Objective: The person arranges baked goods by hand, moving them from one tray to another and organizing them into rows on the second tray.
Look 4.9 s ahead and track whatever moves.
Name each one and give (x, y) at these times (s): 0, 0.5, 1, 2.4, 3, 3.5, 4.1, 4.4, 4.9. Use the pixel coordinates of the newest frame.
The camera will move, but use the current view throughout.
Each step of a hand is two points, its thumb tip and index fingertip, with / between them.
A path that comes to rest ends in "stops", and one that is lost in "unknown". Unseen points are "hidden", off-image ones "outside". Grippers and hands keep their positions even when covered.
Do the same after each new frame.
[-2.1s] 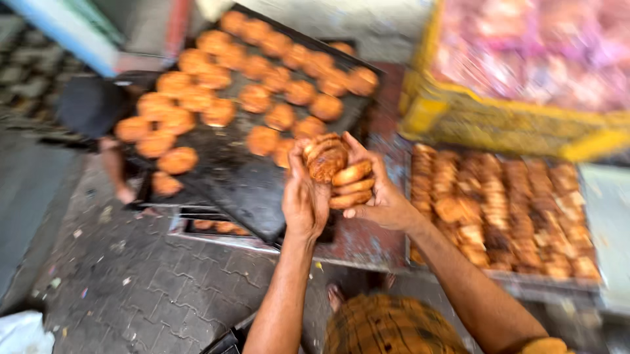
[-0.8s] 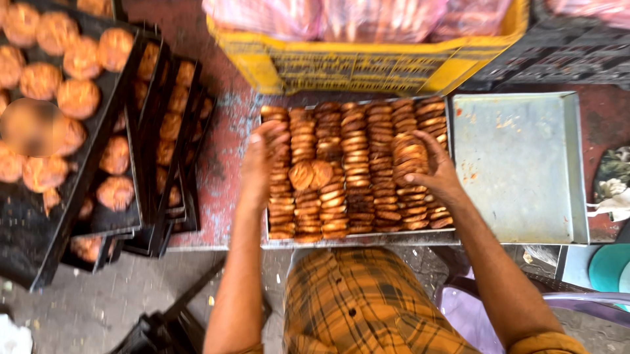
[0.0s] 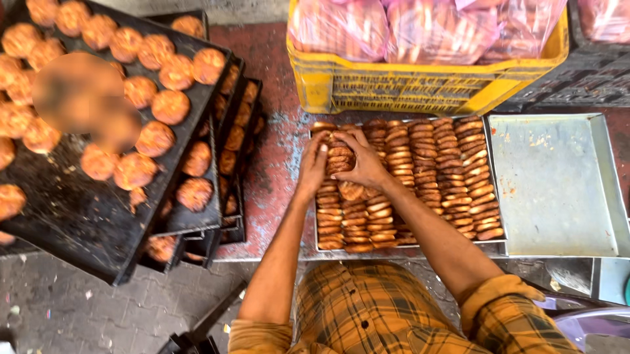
stack of golden buns: (340, 157) (330, 140) (339, 138) (321, 141) stops
pair of golden buns: (351, 191) (351, 191) hidden (354, 188) (348, 183) (341, 171) (333, 166) stops
left hand: (325, 145)/(325, 132) (330, 140)/(324, 123) (332, 130)/(331, 123) (324, 181)/(315, 169) (343, 199)/(333, 179) (326, 185)/(311, 161) (336, 176)/(318, 150) (334, 176)/(312, 153) (334, 174)/(313, 155)
right hand: (333, 180)/(334, 133) (331, 169)/(335, 123) (340, 169)/(358, 132) (358, 192)/(370, 174) (349, 190)/(351, 171) (346, 184)/(346, 162) (339, 177)/(346, 149) (340, 178)/(349, 148) (338, 176)/(353, 146)

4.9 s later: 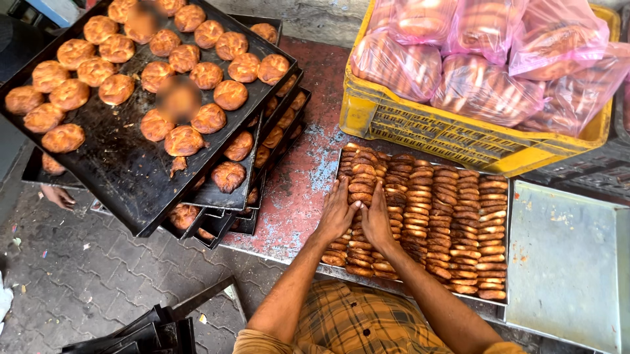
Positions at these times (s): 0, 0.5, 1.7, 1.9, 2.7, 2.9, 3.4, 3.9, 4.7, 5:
round golden bun: hidden hidden hidden hidden (47, 112) (137, 151) (220, 167) (384, 225) (381, 206) (381, 200)
round golden bun: hidden hidden (142, 28) (142, 28) (160, 6) (162, 39) (249, 63) (417, 206) (437, 178) (428, 151)
left hand: (359, 202)/(342, 179) (270, 211)/(275, 192) (99, 137)/(78, 122) (83, 127)/(61, 116) (45, 106)/(32, 113) (126, 145)/(114, 142) (216, 166)/(216, 152) (379, 221)/(377, 213) (409, 179)/(411, 158) (411, 174)/(408, 154)
right hand: (362, 205)/(383, 180) (315, 183)/(312, 168) (145, 50)/(144, 42) (152, 47)/(154, 39) (158, 31)/(153, 14) (163, 52)/(156, 19) (246, 64)/(244, 44) (422, 233)/(416, 193) (445, 182)/(448, 164) (436, 155)/(434, 141)

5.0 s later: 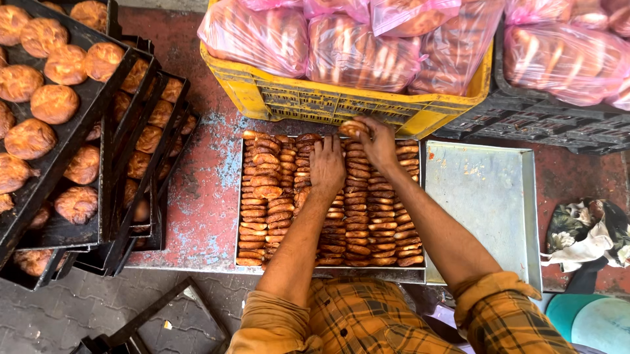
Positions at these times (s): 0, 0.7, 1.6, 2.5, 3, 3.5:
round golden bun: (303, 198) (303, 198) (303, 198) (303, 198) (339, 200) (370, 251)
round golden bun: (354, 129) (337, 127) (336, 129) (344, 136) stops
left hand: (339, 157)/(332, 136) (336, 163)/(332, 135) (334, 176)/(334, 152) (343, 262)/(343, 244) (343, 264)/(354, 255) (336, 261)/(357, 254)
right hand: (359, 134)/(355, 119) (345, 125)/(329, 118) (340, 135)/(323, 125) (328, 179)/(322, 168) (341, 201)/(336, 180) (375, 258)/(372, 243)

